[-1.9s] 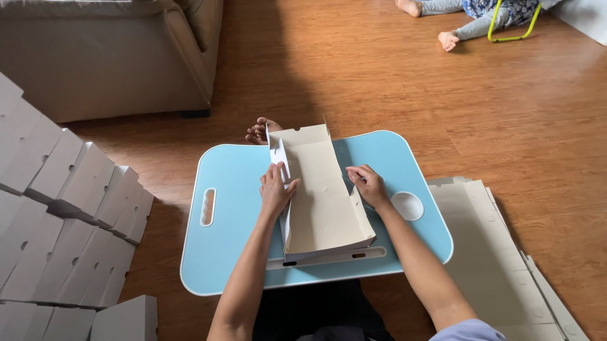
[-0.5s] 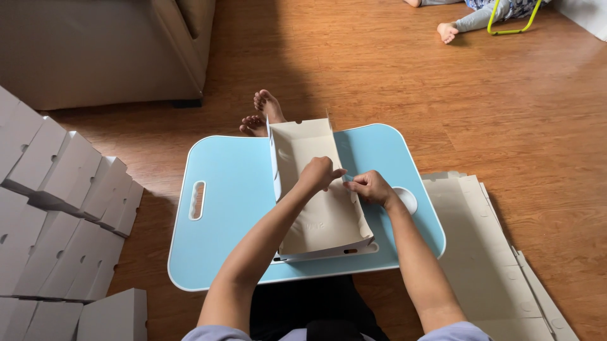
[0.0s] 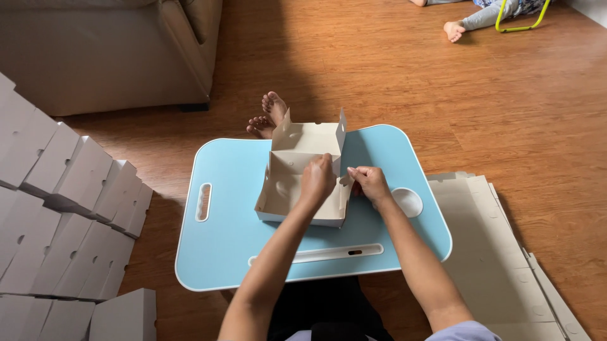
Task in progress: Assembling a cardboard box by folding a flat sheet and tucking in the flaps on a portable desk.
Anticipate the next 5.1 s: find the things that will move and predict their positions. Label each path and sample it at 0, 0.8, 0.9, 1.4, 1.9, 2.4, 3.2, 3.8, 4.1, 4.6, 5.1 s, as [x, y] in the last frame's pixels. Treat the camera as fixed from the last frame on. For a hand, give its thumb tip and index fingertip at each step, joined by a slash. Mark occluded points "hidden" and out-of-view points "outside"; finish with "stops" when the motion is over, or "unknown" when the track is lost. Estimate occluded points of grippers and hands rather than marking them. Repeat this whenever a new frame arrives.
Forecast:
white cardboard box: [303, 172] [296, 173] [291, 173] [289, 169] stops
left hand: [328, 176]/[327, 166] [321, 167]/[329, 157] [316, 167]/[322, 145] [314, 172]/[321, 162] [314, 172]/[321, 161] [315, 174]/[321, 166] [324, 173]/[324, 165] [328, 168]/[327, 161] [328, 170]/[326, 159] [328, 171]/[326, 159] [319, 170]/[323, 149]
right hand: [350, 168]/[351, 182] [338, 164]/[337, 157] [334, 162]/[335, 156] [332, 162]/[333, 157] [333, 159]/[335, 156] [332, 159]/[336, 156] [335, 159]/[338, 155] [333, 158]/[334, 156] [332, 159]/[331, 154] [328, 164]/[325, 152] [328, 166]/[329, 157]

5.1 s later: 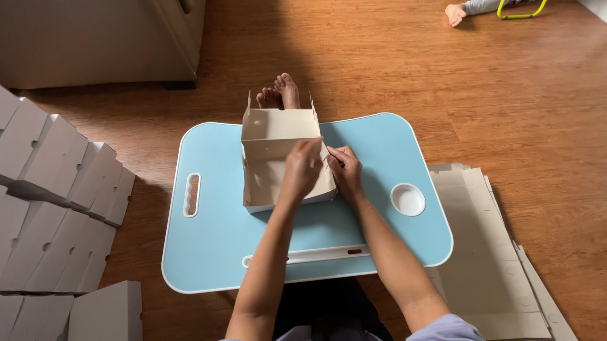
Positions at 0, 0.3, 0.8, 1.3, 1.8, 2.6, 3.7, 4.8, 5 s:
white cardboard box: [282, 157] [290, 160] [296, 159] [309, 157] [303, 155] stops
left hand: [317, 161]/[322, 138] [236, 155]/[230, 136] [263, 162]/[250, 153] [266, 168]/[257, 160] [267, 168]/[257, 156] [256, 162]/[251, 150] [257, 163]/[251, 151] [255, 156]/[251, 150] [254, 155]/[250, 150]
right hand: [325, 156]/[327, 147] [332, 155]/[331, 144] [336, 151]/[336, 142] [264, 153]/[269, 155] [258, 154]/[262, 161] [272, 161]/[264, 151] [267, 162]/[261, 154] stops

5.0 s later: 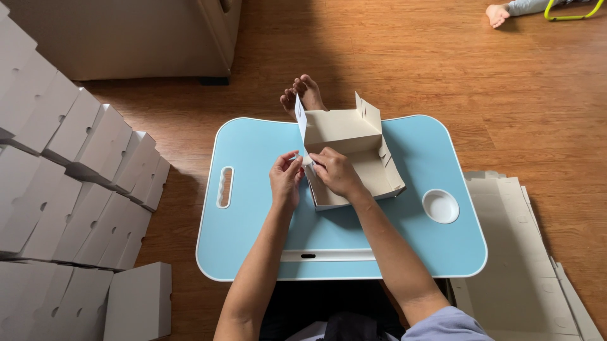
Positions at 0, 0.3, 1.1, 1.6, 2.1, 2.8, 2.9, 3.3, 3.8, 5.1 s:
white cardboard box: [350, 154] [342, 150] [338, 153] [341, 155] [338, 156] [338, 147] [339, 146] [337, 149] [339, 151] [344, 147]
left hand: [301, 156]/[297, 151] [302, 155]/[297, 150] [300, 156]/[296, 147] [301, 150]/[301, 144] [299, 165]/[304, 153] [307, 164]/[292, 132] [304, 167]/[293, 132] [301, 155]/[302, 150] [302, 155]/[307, 151] [318, 158]/[317, 143]
right hand: [314, 167]/[309, 155] [311, 172]/[304, 160] [388, 125]/[383, 117] [374, 138]/[374, 130] [367, 151]/[370, 130] [378, 142]/[379, 121] [379, 146]/[381, 119] [373, 148]/[386, 116] [367, 153]/[384, 120] [366, 150]/[391, 124]

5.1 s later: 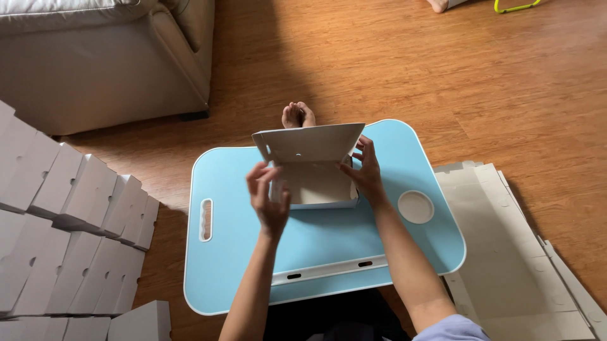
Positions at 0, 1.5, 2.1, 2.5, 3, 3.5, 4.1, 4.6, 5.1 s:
white cardboard box: [312, 164] [293, 167] [290, 181] [287, 184] [287, 177] [286, 169] [288, 166] [284, 170] [283, 162]
left hand: [285, 180]/[280, 166] [331, 160]/[337, 163] [336, 168]/[339, 168] [328, 170]/[329, 172] [327, 167]/[329, 173] [320, 169]/[326, 175] [322, 172]/[325, 173] stops
right hand: [333, 164]/[353, 136] [337, 168]/[346, 142] [343, 166]/[339, 154] [343, 166]/[336, 155] [330, 169]/[333, 162] [328, 169]/[330, 165] stops

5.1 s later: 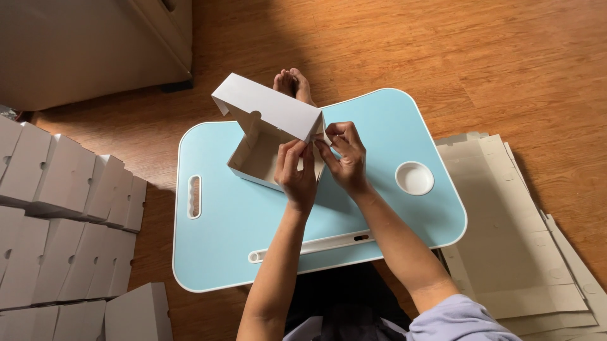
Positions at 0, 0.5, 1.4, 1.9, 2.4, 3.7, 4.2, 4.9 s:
white cardboard box: [270, 133] [271, 136] [270, 137] [268, 137] [269, 139] [304, 160] [297, 149] [318, 148]
left hand: [307, 141]/[311, 143] [306, 142]/[308, 144] [307, 143]/[310, 146] [308, 143]/[310, 145] [314, 146]/[317, 145] [276, 159]/[241, 134] [278, 155]/[236, 134] [299, 188]/[269, 137]
right hand: [315, 141]/[318, 138] [318, 138]/[318, 137] [315, 140]/[322, 141] [311, 145]/[319, 140] [313, 145]/[316, 141] [346, 123]/[352, 121] [288, 168]/[299, 160] [283, 186]/[294, 185]

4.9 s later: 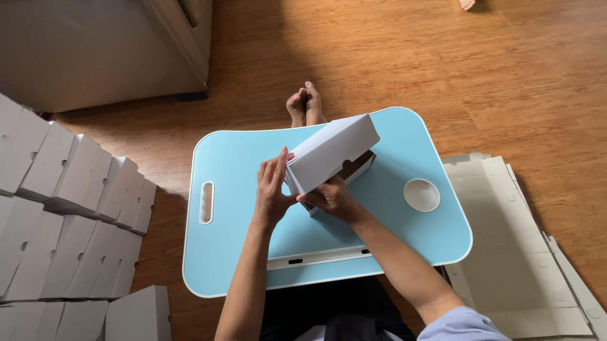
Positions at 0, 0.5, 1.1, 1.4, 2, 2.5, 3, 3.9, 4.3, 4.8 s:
white cardboard box: [332, 161] [333, 161] [338, 160] [340, 160] [345, 162] [348, 164] [350, 160] [321, 162] [309, 170] [323, 164]
left hand: [312, 198]/[286, 148] [313, 199]/[291, 151] [300, 179]/[297, 176] [306, 181]/[299, 182] [301, 178]/[301, 181] [299, 177]/[297, 178] [311, 185]/[310, 178] [309, 187]/[302, 162] [279, 180]/[277, 176] [288, 178]/[288, 180]
right hand: [297, 195]/[307, 196] [300, 196]/[306, 195] [310, 180]/[309, 182] [312, 183]/[308, 177] [310, 178]/[308, 173] [313, 183]/[311, 181] [308, 194]/[311, 176] [348, 174]/[350, 194] [311, 173]/[318, 177] [298, 184]/[291, 181]

